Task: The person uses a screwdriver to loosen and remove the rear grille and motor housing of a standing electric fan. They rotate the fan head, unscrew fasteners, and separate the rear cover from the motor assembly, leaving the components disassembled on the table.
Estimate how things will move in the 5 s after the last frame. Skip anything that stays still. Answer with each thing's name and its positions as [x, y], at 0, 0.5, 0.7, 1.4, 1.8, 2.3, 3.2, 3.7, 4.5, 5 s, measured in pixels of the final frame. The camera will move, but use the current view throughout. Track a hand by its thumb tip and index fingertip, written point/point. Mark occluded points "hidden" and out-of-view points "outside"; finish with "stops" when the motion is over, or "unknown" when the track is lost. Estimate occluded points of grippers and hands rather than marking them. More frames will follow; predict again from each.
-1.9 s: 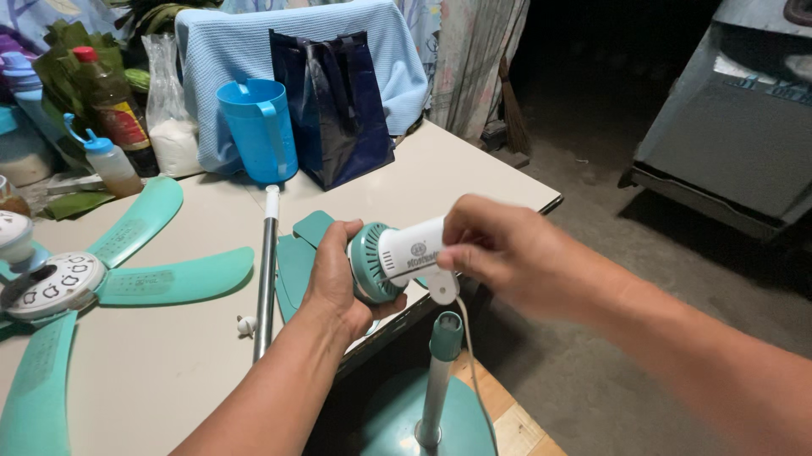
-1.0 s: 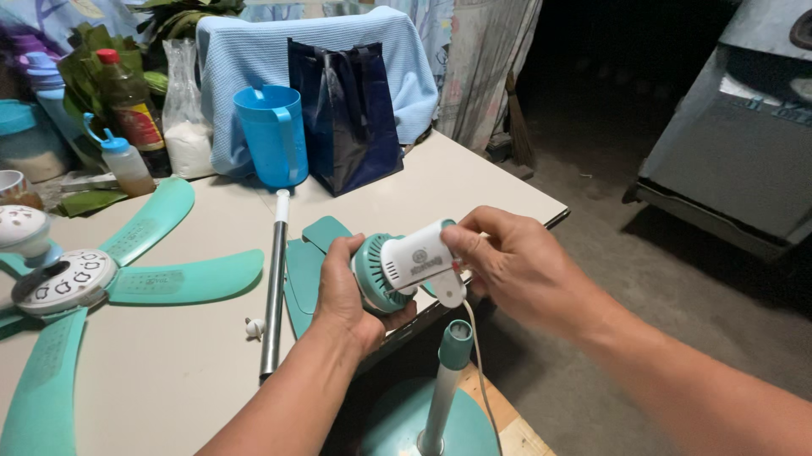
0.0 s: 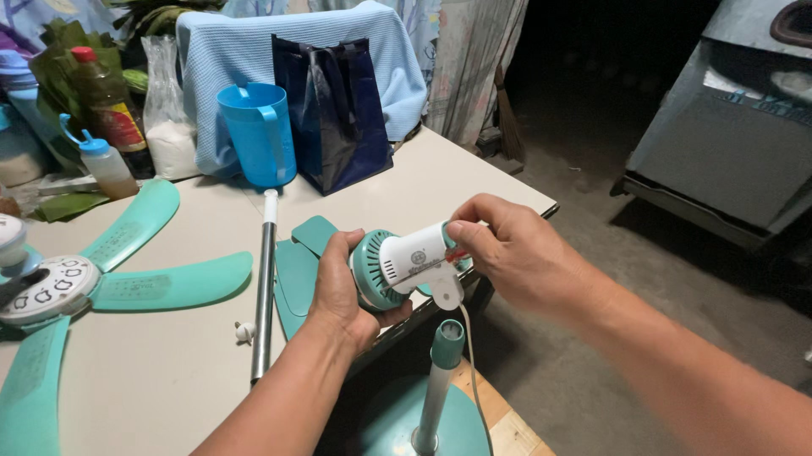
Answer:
white and teal fan motor housing: [402, 262] [399, 260] [402, 260] [408, 260] [409, 257] [414, 251] stops
red-handled screwdriver: [449, 257] [442, 250] [447, 251] [449, 258] [451, 250] [453, 245] [452, 250] [472, 230] [464, 243] [458, 242]
left hand: [357, 231]/[387, 242] [357, 231]/[384, 240] [358, 230]/[387, 240] [364, 231]/[392, 241] [366, 228]/[394, 237] [372, 222]/[397, 232] [372, 219]/[397, 228] [379, 219]/[406, 230] [375, 223]/[403, 231] [372, 226]/[403, 233]
right hand: [449, 225]/[449, 240] [439, 241]/[442, 235] [447, 219]/[449, 232] [450, 223]/[451, 227] [452, 243]/[458, 238] [460, 231]/[460, 221] [462, 238]/[477, 237] [459, 228]/[456, 222] [470, 222]/[473, 219] [468, 230]/[470, 221]

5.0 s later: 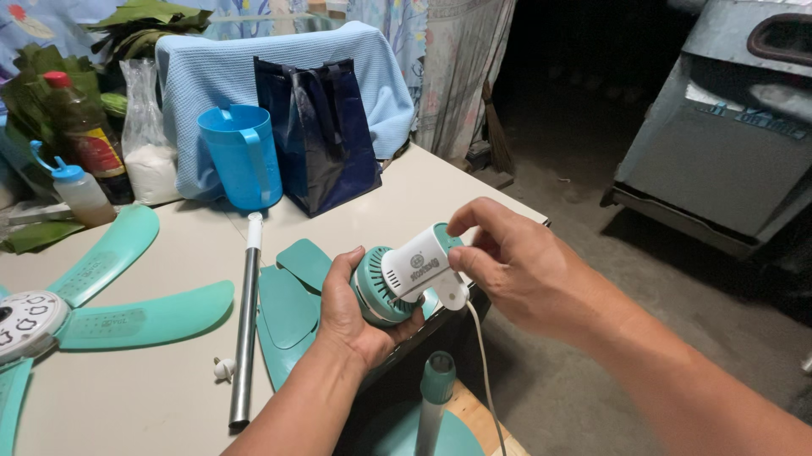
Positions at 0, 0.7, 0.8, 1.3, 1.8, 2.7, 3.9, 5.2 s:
white and teal fan motor housing: [406, 272] [403, 272] [404, 273] [402, 272] [401, 272] [408, 273] [408, 280] [422, 292]
red-handled screwdriver: [448, 269] [457, 255] [457, 255] [459, 252] [461, 253] [519, 247] [473, 264] [485, 262]
left hand: [358, 250]/[391, 256] [357, 253]/[401, 261] [357, 253]/[403, 259] [355, 254]/[404, 256] [353, 254]/[401, 256] [363, 261]/[412, 259] [360, 264]/[404, 260] [373, 274]/[420, 276]
right hand: [458, 257]/[460, 246] [460, 264]/[444, 232] [458, 266]/[439, 236] [462, 259]/[445, 233] [460, 264]/[439, 237] [514, 177]/[501, 172] [467, 229]/[483, 243] [464, 233]/[467, 220]

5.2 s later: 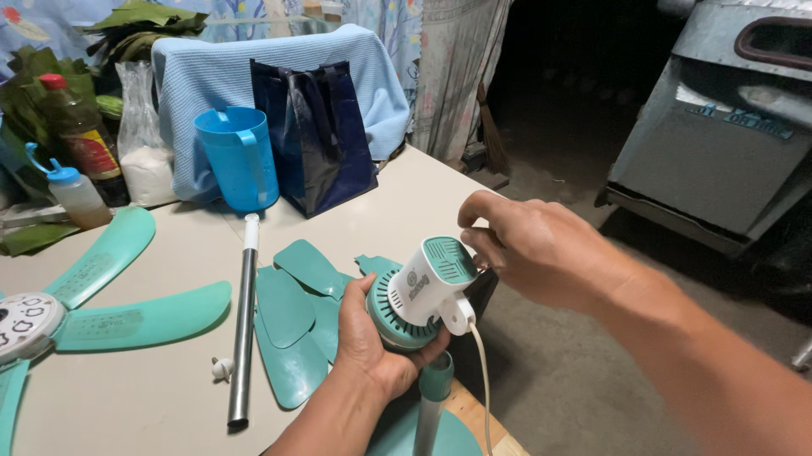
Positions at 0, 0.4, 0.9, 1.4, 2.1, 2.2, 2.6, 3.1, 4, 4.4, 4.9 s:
white and teal fan motor housing: [419, 293] [415, 299] [413, 307] [407, 292] [408, 276] [411, 277] [411, 274] [419, 277] [419, 275] stops
red-handled screwdriver: [480, 262] [474, 272] [471, 280] [470, 279] [466, 260] [472, 257] [471, 264] [485, 267] [478, 259] [490, 230] [481, 252]
left hand: [370, 275]/[416, 277] [366, 280]/[412, 283] [362, 292]/[409, 293] [359, 276]/[397, 274] [359, 258]/[396, 259] [362, 257]/[399, 258] [365, 255]/[402, 256] [373, 255]/[404, 257] [375, 256]/[408, 258] stops
right hand: [459, 234]/[462, 221] [465, 254]/[475, 253] [459, 257]/[472, 273] [461, 245]/[480, 268] [456, 244]/[464, 247] [464, 224]/[471, 239] [467, 257]/[476, 252] [476, 225]/[502, 255] [475, 242]/[483, 246] [467, 220]/[479, 228] [478, 238]/[486, 245]

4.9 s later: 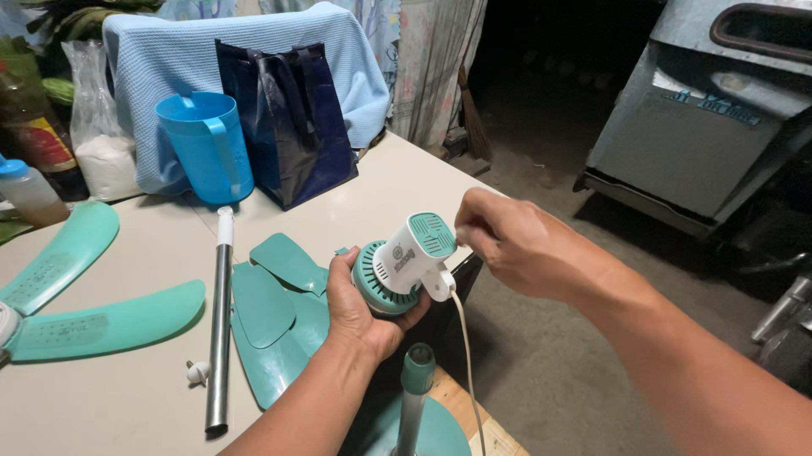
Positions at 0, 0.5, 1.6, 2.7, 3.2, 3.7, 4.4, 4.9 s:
white and teal fan motor housing: [401, 263] [407, 265] [406, 272] [409, 283] [407, 290] [408, 293] [404, 294] [401, 290]
red-handled screwdriver: [459, 244] [467, 250] [472, 254] [468, 251] [470, 261] [473, 264] [468, 266] [479, 257]
left hand: [354, 247]/[389, 247] [359, 247]/[396, 247] [356, 252]/[391, 254] [357, 264]/[399, 266] [356, 271]/[400, 272] [357, 273]/[399, 276] [353, 273]/[393, 275] [352, 272]/[392, 274]
right hand: [455, 230]/[464, 236] [457, 224]/[470, 218] [463, 230]/[475, 223] [453, 220]/[460, 222] [462, 231]/[473, 236] [464, 233]/[475, 243] [462, 254]/[466, 240] [460, 254]/[468, 237]

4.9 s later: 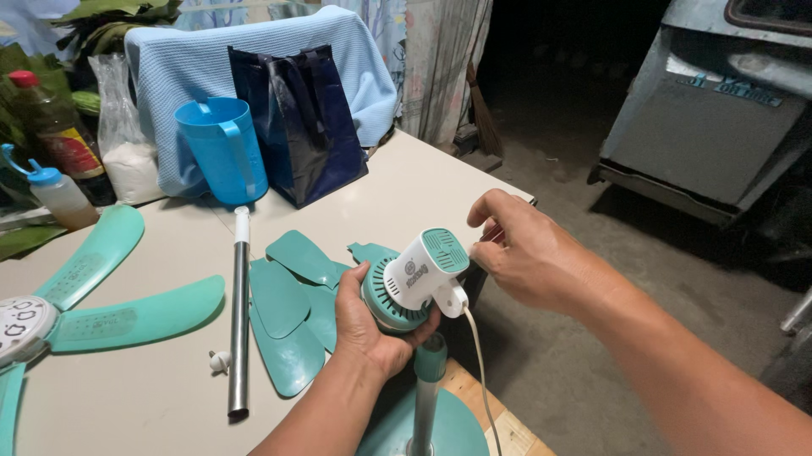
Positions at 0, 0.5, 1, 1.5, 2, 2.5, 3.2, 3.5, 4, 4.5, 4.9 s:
white and teal fan motor housing: [411, 280] [414, 280] [407, 278] [400, 279] [406, 274] [422, 272] [427, 272] [428, 270] [437, 250] [433, 249] [421, 244]
red-handled screwdriver: [486, 244] [478, 240] [482, 234] [494, 216] [516, 243] [470, 240] [478, 236] [480, 233] [495, 213] [496, 209] [485, 209]
teal plastic ring: hidden hidden hidden hidden hidden [397, 315] [404, 314] [404, 313] [402, 298] [405, 297] [380, 296]
left hand: [363, 263]/[402, 265] [367, 263]/[407, 264] [363, 267]/[406, 263] [363, 275]/[420, 267] [364, 270]/[411, 260] [374, 263]/[423, 258] [381, 263]/[429, 260] [382, 263]/[427, 259] [367, 263]/[425, 260] [367, 266]/[419, 269] [361, 283]/[373, 285]
right hand: [466, 241]/[475, 226] [477, 234]/[472, 211] [476, 213]/[489, 212] [498, 176]/[502, 193] [469, 205]/[469, 208] [411, 260]/[449, 221] [420, 254]/[453, 223] [425, 253]/[454, 217] [437, 229]/[453, 206] [437, 225]/[453, 205] [425, 218]/[440, 202]

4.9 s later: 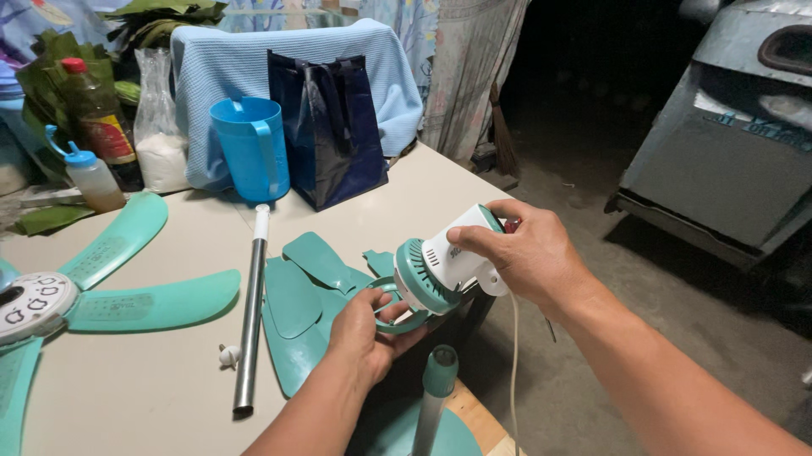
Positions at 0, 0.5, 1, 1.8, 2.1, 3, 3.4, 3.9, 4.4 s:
white and teal fan motor housing: [445, 258] [446, 253] [439, 255] [424, 269] [438, 282] [439, 272] [443, 256] [467, 254] [483, 237]
red-handled screwdriver: [513, 229] [516, 223] [512, 222] [495, 238] [504, 250] [506, 243] [509, 307] [529, 269] [550, 227]
teal plastic ring: [397, 307] [320, 321] [277, 340] [328, 348] stops
left hand: [379, 292]/[390, 294] [313, 309]/[307, 305] [258, 324]/[260, 328] [350, 252]/[409, 261] [379, 255]/[432, 266] [381, 259]/[429, 263] [394, 256]/[456, 254] [404, 252]/[477, 272] [419, 223]/[485, 238]
right hand: [453, 234]/[467, 219] [454, 228]/[476, 212] [448, 226]/[466, 212] [435, 243]/[452, 228] [447, 258]/[466, 243] [453, 242]/[471, 228] [503, 219]/[482, 218] [454, 327]/[463, 244] [462, 283]/[469, 244]

